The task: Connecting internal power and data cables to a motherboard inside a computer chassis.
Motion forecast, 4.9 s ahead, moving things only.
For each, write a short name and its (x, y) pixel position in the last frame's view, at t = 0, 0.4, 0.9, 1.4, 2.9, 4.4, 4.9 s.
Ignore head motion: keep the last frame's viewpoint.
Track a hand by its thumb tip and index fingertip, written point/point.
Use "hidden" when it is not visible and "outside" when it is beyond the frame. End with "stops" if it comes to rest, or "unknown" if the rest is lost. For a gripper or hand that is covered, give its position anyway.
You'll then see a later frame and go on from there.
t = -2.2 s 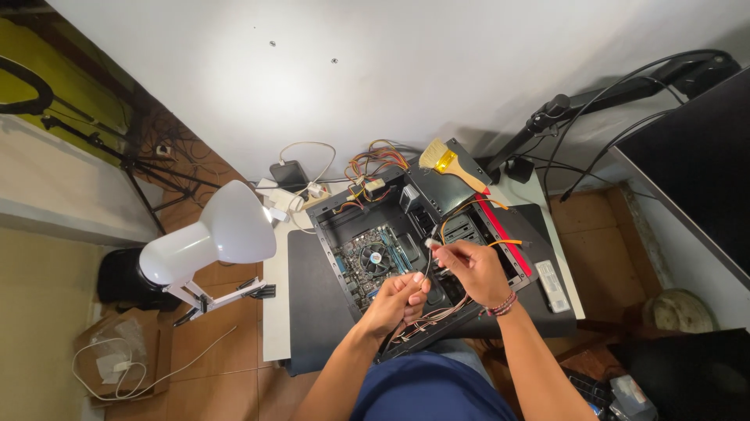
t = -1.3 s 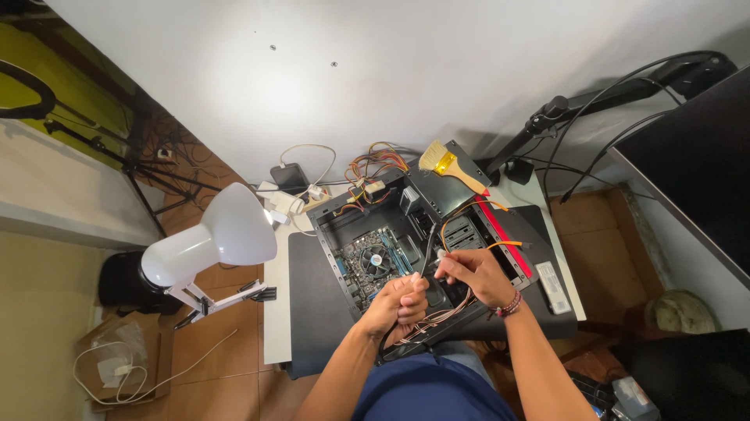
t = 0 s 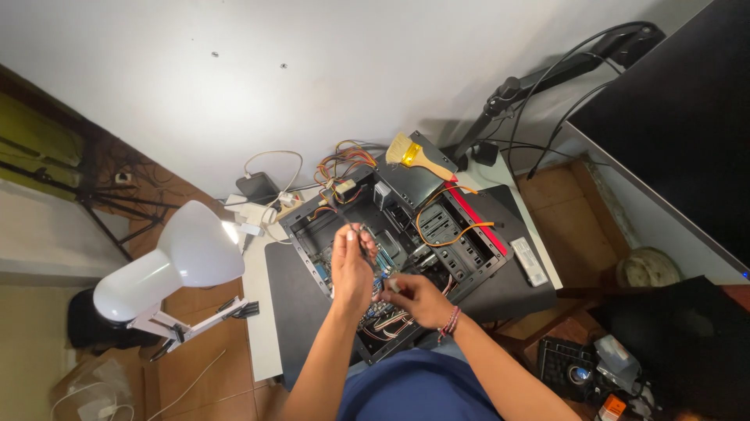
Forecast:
red screwdriver with whitish cap: (395, 288) (463, 235) (518, 212) (523, 196) (466, 234) (454, 259) (458, 259)
black cable with small connector: (361, 243) (381, 240) (424, 253) hidden hidden hidden hidden
left hand: (351, 232)/(358, 229) (359, 242)/(368, 243) (422, 247)/(422, 244) (460, 240)/(443, 218) (395, 257)/(387, 268) (394, 274)/(382, 270) (393, 272)/(396, 273)
right hand: (384, 296)/(381, 298) (453, 232)/(449, 230) (501, 210)/(496, 207) (506, 196)/(503, 194) (464, 233)/(457, 229) (448, 263)/(454, 259) (451, 261)/(452, 257)

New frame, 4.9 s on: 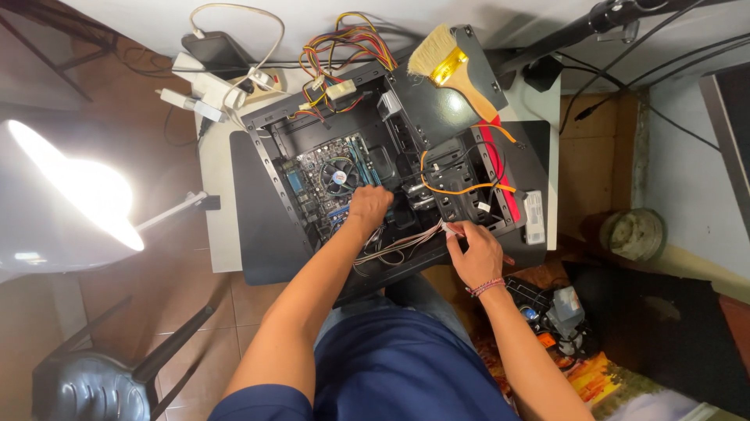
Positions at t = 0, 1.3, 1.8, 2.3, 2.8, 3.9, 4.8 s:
red screwdriver with whitish cap: (458, 234) (466, 239) (466, 239) (464, 242) (461, 239) (375, 211) (378, 202)
black cable with small connector: hidden (373, 231) (378, 229) (359, 219) (342, 218) (309, 211) (305, 201)
left hand: (378, 204)/(382, 206) (380, 212)/(378, 215) (379, 211)/(383, 207) (363, 225)/(358, 212) (349, 208)/(332, 211) (317, 204)/(309, 199) (313, 197)/(304, 192)
right hand: (449, 235)/(452, 228) (457, 240)/(458, 234) (459, 241)/(461, 234) (458, 243)/(459, 235) (448, 240)/(450, 232) (375, 224)/(386, 209) (383, 212)/(381, 219)

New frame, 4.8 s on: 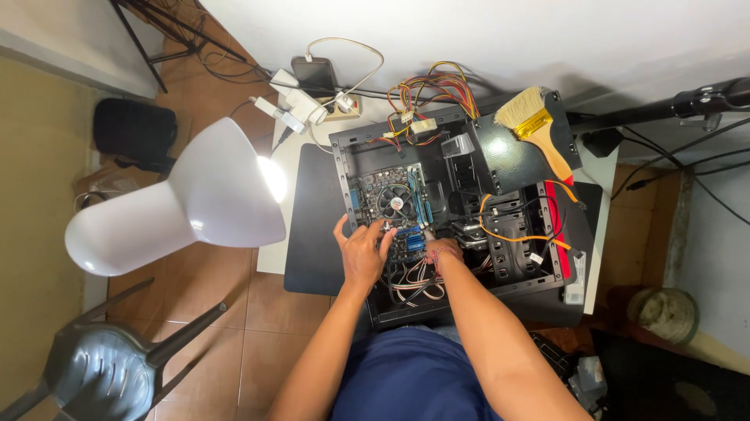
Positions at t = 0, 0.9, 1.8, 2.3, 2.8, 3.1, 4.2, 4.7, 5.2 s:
red screwdriver with whitish cap: (429, 239) (435, 236) (438, 237) (441, 237) (443, 238) (433, 236) (434, 249) (459, 272) (498, 311)
black cable with small connector: (386, 232) (383, 230) (382, 230) (382, 229) (383, 230) (385, 236) (412, 256) (414, 264) (447, 319)
left hand: (394, 229)/(386, 223) (391, 227)/(384, 222) (390, 227)/(382, 223) (389, 226)/(382, 220) (392, 228)/(384, 222) (395, 231)/(388, 225) (416, 264)/(415, 255) (415, 271)/(430, 278) (455, 332)/(473, 334)
right hand: (433, 249)/(428, 255) (432, 245)/(435, 251) (430, 243)/(429, 248) (429, 243)/(427, 247) (430, 244)/(429, 247) (420, 244)/(424, 254) (422, 252)/(422, 254) (441, 279)/(440, 269) (490, 314)/(481, 300)

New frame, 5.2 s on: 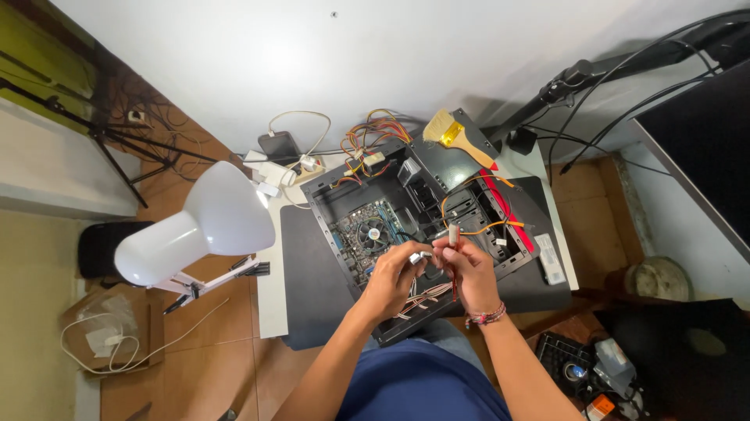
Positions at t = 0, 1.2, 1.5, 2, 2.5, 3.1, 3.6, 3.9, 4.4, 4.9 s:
red screwdriver with whitish cap: (452, 248) (497, 222) (494, 223) (475, 229) (452, 246) (471, 234) (483, 234) (490, 230) (475, 230) (465, 235)
black cable with small connector: (415, 261) (477, 237) (468, 233) (450, 239) (426, 250) (423, 265) (458, 252) (457, 251) (449, 239) (445, 239)
left hand: (420, 262)/(431, 256) (485, 235)/(487, 222) (480, 229)/(476, 221) (460, 238)/(459, 229) (435, 250)/(434, 238) (439, 260)/(434, 254) (461, 263)/(467, 252) (466, 254)/(468, 237) (458, 236)/(457, 230) (455, 236)/(452, 230)
right hand: (447, 251)/(439, 245) (497, 220)/(482, 218) (495, 217)/(477, 219) (478, 225)/(466, 229) (451, 243)/(440, 242) (480, 219)/(456, 233) (472, 242)/(463, 242) (476, 238)/(467, 239) (478, 222)/(472, 239) (467, 228)/(470, 247)

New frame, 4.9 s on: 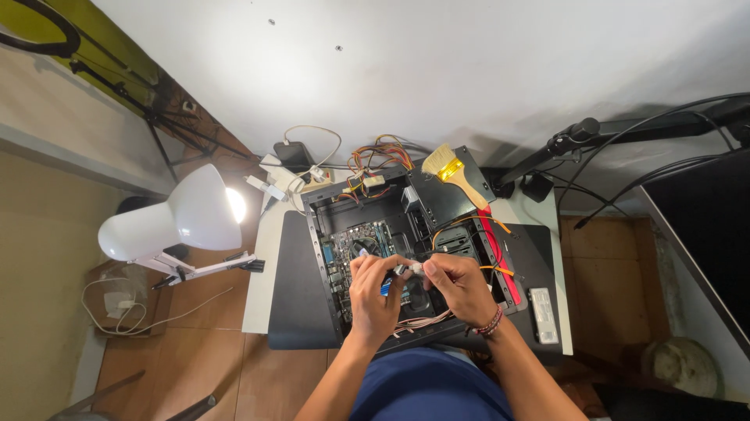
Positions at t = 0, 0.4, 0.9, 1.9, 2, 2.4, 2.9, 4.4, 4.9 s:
red screwdriver with whitish cap: (427, 271) (428, 271) (444, 278) (446, 265) (443, 260) (438, 262) (407, 262) (413, 269) (425, 266)
black cable with small connector: (398, 271) (397, 274) (419, 282) (407, 265) (405, 266) (401, 278) (376, 278) (404, 288) (412, 284)
left hand: (409, 270)/(407, 264) (406, 275)/(403, 267) (426, 281)/(427, 273) (411, 265)/(414, 261) (396, 258)/(407, 251) (390, 273)/(392, 258) (376, 272)/(383, 264) (397, 280)/(402, 274) (403, 282)/(406, 271)
right hand: (427, 264)/(431, 284) (429, 265)/(435, 286) (448, 273)/(443, 290) (428, 263)/(428, 259) (426, 261)/(423, 258) (420, 263)/(414, 262) (418, 263)/(400, 259) (411, 267)/(405, 254) (424, 264)/(417, 258)

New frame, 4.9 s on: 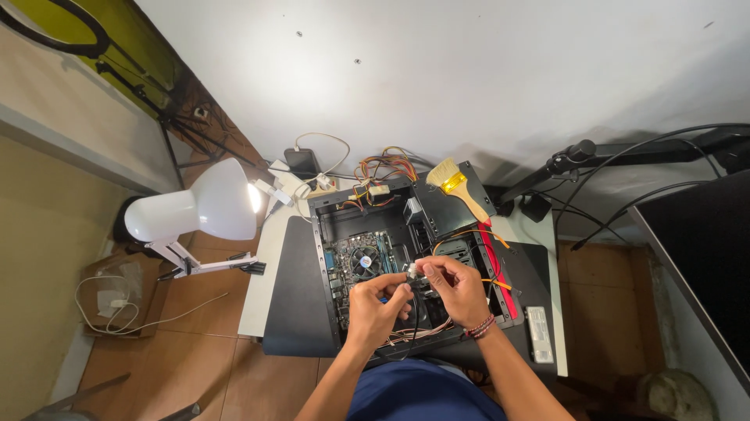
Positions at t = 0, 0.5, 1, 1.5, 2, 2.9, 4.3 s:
red screwdriver with whitish cap: (428, 271) (421, 276) (418, 281) (421, 283) (418, 285) (408, 275) (421, 271)
black cable with small connector: (414, 288) (410, 291) (406, 295) (405, 297) (401, 298) (400, 284) (401, 273)
right hand: (427, 269)/(420, 264) (417, 278)/(412, 267) (414, 281)/(411, 268) (419, 281)/(421, 266) (414, 282)/(413, 271) (420, 286)/(411, 283) (432, 274)/(435, 274)

